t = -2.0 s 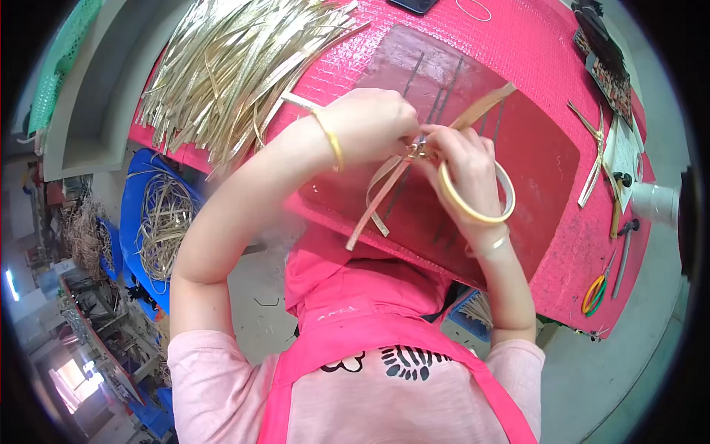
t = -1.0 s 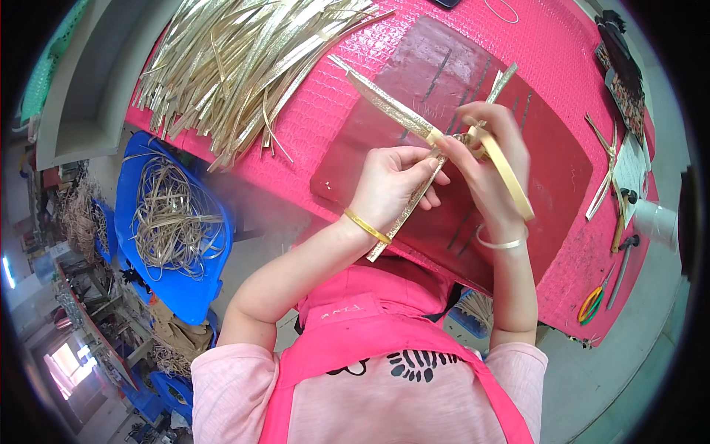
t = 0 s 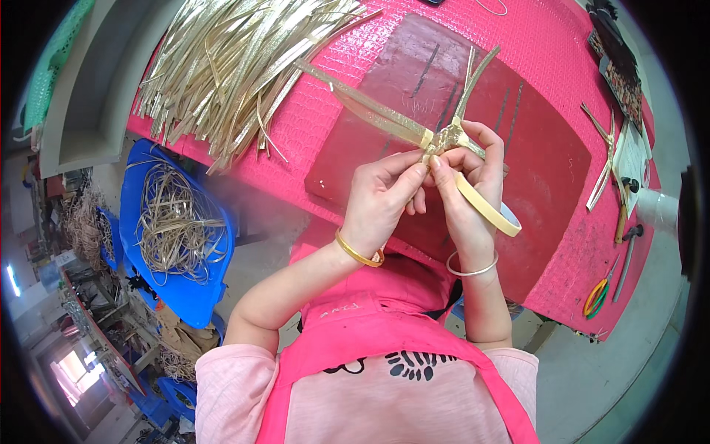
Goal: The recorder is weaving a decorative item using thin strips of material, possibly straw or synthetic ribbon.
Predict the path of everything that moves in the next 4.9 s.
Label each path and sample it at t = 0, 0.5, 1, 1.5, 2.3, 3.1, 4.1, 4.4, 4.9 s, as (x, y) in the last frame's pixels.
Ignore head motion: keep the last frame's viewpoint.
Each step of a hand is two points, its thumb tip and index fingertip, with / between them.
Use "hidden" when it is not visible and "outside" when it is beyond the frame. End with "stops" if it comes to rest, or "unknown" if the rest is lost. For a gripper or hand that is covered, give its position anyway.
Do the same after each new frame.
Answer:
roll of yellow tape: (488, 205) (498, 216) (508, 228) (492, 221) (500, 217) (514, 214) (531, 181) stops
woven gold strip piece: (446, 139) (498, 188) (483, 145) (493, 196) (433, 165) (476, 147) (628, 159) (615, 150) (615, 150)
gold strips for a second woven piece: hidden hidden hidden hidden hidden hidden hidden (336, 43) (438, 115)
left hand: (425, 166)/(433, 156) (448, 167)/(455, 133) (431, 148)/(406, 97) (437, 171)/(448, 124) (421, 172)/(432, 148) (439, 170)/(445, 156) (429, 115)/(430, 105) (318, 53)/(314, 55) (314, 14)/(304, 11)
right hand: (438, 159)/(463, 129) (468, 192)/(458, 164) (471, 182)/(469, 186) (446, 187)/(443, 167) (453, 190)/(452, 175) (451, 170)/(460, 176) (643, 175)/(641, 166) (514, 121)/(499, 106) (434, 104)/(419, 106)

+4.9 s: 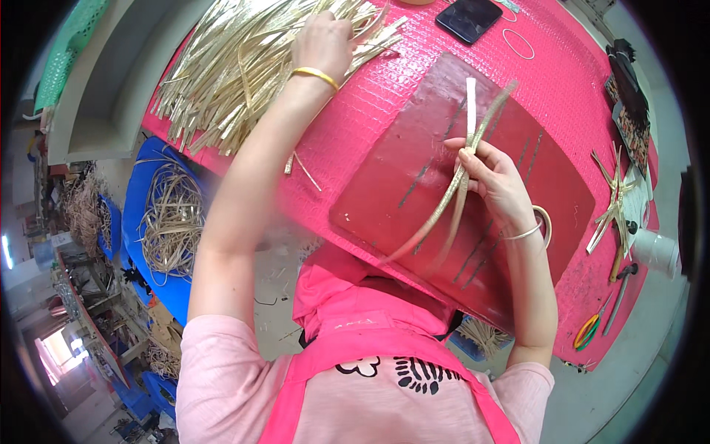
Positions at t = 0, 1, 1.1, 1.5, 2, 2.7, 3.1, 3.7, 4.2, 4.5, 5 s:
gold strips for a second woven piece: (466, 161) (481, 186) (482, 179) (491, 180) (495, 165) (510, 187) (489, 168) (475, 148) (491, 149) (498, 155) (501, 162)
left hand: (355, 39)/(346, 34) (479, 189)/(479, 172) (476, 181)/(477, 163) (483, 191)/(487, 167) (486, 167)/(479, 154) (465, 178)/(486, 175) (476, 189)/(481, 166) (468, 167)/(456, 157) (479, 143)/(476, 172) (495, 161)/(478, 174) (499, 166)/(487, 159)
right hand: (464, 151)/(449, 149) (490, 180)/(484, 171) (495, 179)/(488, 168) (504, 180)/(502, 169) (506, 178)/(504, 164) (519, 193)/(501, 175) (497, 182)/(491, 167) (477, 166)/(466, 159) (493, 164)/(501, 162) (499, 179)/(498, 172) (500, 185)/(494, 166)

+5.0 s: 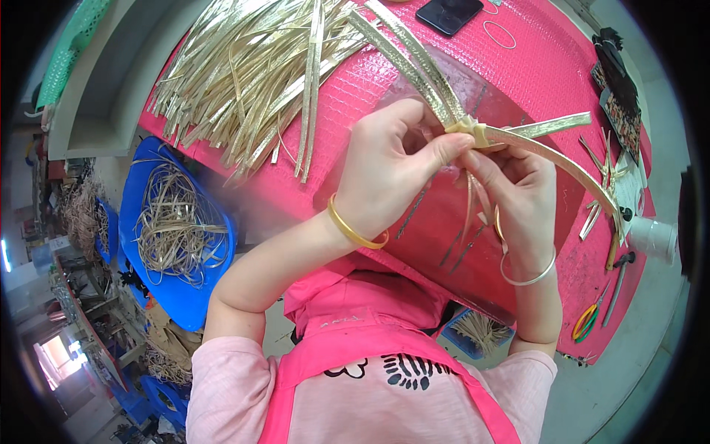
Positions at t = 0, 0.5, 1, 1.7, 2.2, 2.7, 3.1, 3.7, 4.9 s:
gold strips for a second woven piece: (468, 133) (460, 151) (464, 128) (445, 132) (461, 135) (450, 119) (466, 123) (463, 150) (452, 128)
left hand: (464, 136)/(454, 132) (435, 158)/(434, 147) (446, 143)/(430, 132) (420, 144)/(429, 133) (426, 137)/(428, 126) (441, 138)/(427, 140) (451, 129)/(444, 129) (440, 145)/(437, 132) (435, 125)/(428, 129)
right hand: (470, 157)/(463, 141) (463, 159)/(464, 155) (469, 142)/(455, 133) (448, 154)/(449, 143) (462, 158)/(454, 148) (464, 142)/(468, 133) (459, 146)/(455, 136) (458, 154)/(455, 155) (460, 141)/(466, 131)

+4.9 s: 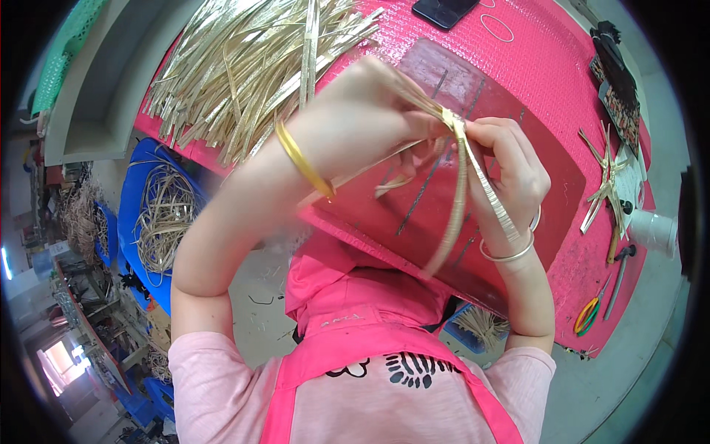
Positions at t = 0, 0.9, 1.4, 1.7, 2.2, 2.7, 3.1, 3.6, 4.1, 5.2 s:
gold strips for a second woven piece: (453, 122) (471, 139) (463, 140) (452, 129) (444, 138) (452, 127) (450, 124) (451, 137) (446, 148) (454, 141)
left hand: (435, 119)/(428, 123) (450, 165)/(450, 164) (434, 152)/(433, 141) (434, 143)/(428, 138) (412, 147)/(411, 138) (438, 165)/(435, 159) (445, 128)/(441, 144) (445, 149)/(444, 153) (438, 158)/(441, 164) (440, 169)/(446, 177)
right hand: (461, 135)/(467, 125) (487, 114)/(465, 132) (460, 159)/(446, 154) (452, 155)/(447, 144) (450, 162)/(450, 151) (452, 158)/(448, 151) (455, 141)/(465, 130) (463, 150)/(456, 142) (461, 154)/(454, 144) (461, 167)/(462, 162)

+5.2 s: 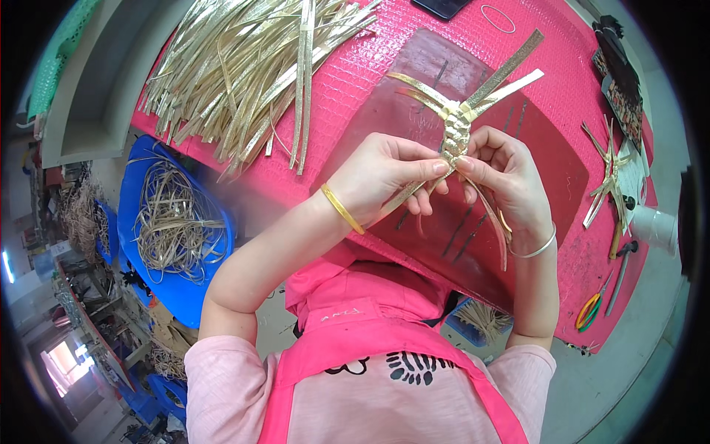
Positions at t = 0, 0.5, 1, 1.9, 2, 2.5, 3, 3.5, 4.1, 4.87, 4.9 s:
roll of yellow tape: (505, 225) (528, 185) (523, 195) (511, 221) (512, 217) (509, 230) (496, 235) (501, 212) (507, 207) (521, 239) (518, 238)
gold strips for a second woven piece: (456, 133) (464, 150) (478, 195) (458, 133) (457, 131) (457, 130) (486, 165) (457, 149) (426, 152) (450, 149) (450, 149)
left hand: (441, 162)/(447, 170) (448, 182)/(448, 183) (452, 223)/(459, 221) (445, 169)/(456, 163) (443, 171)/(454, 166) (436, 160)/(453, 156) (440, 169)/(448, 154) (433, 193)/(434, 182) (430, 177)/(435, 160) (467, 212)/(466, 207) (472, 222)/(470, 222)
right hand: (463, 160)/(463, 155) (512, 186)/(514, 196) (510, 195)/(514, 173) (463, 181)/(460, 178) (459, 177)/(459, 175) (468, 184)/(465, 171) (453, 197)/(460, 177) (452, 179)/(462, 172) (445, 178)/(453, 187) (533, 230)/(523, 163) (522, 229)/(516, 162)

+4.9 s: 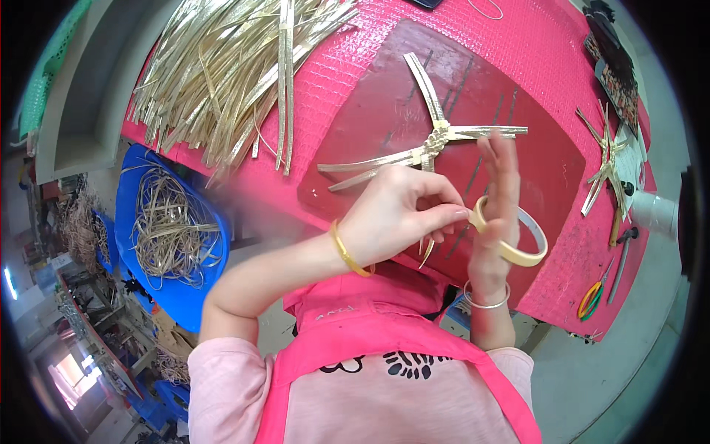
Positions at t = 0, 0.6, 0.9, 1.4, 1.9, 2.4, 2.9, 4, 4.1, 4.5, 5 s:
roll of yellow tape: (510, 231) (505, 142) (507, 218) (486, 205) (474, 218) (483, 223) hidden (526, 196) (544, 187) (512, 188) (512, 188)
gold strips for a second woven piece: (436, 141) (432, 158) (424, 154) (423, 160) (430, 158) (472, 196) (409, 172) (448, 145) (438, 136) (584, 162) (607, 161)
taped pair of gold strips: (286, 78) (286, 78) (286, 78) (286, 78) (286, 78) (286, 78) (286, 78) (286, 78) (286, 78) (286, 78) (272, 45)
left hand: (461, 216)/(460, 216) (417, 175)/(413, 164) (406, 170)/(419, 173) (409, 183)/(423, 178) (406, 176)/(420, 170) (431, 174)/(436, 142) (412, 201)/(435, 183) (427, 180)/(434, 164) (425, 170)/(430, 156) (534, 232)/(538, 208) (284, 54)/(270, 54)
right hand: (514, 221)/(506, 151) (430, 150)/(446, 143) (446, 180)/(449, 195) (421, 182)/(426, 199) (425, 181)/(426, 184) (445, 201)/(446, 171) (430, 201)/(434, 198) (520, 163)/(515, 163) (505, 188)/(496, 172) (572, 179)/(569, 160) (484, 118)/(466, 107)

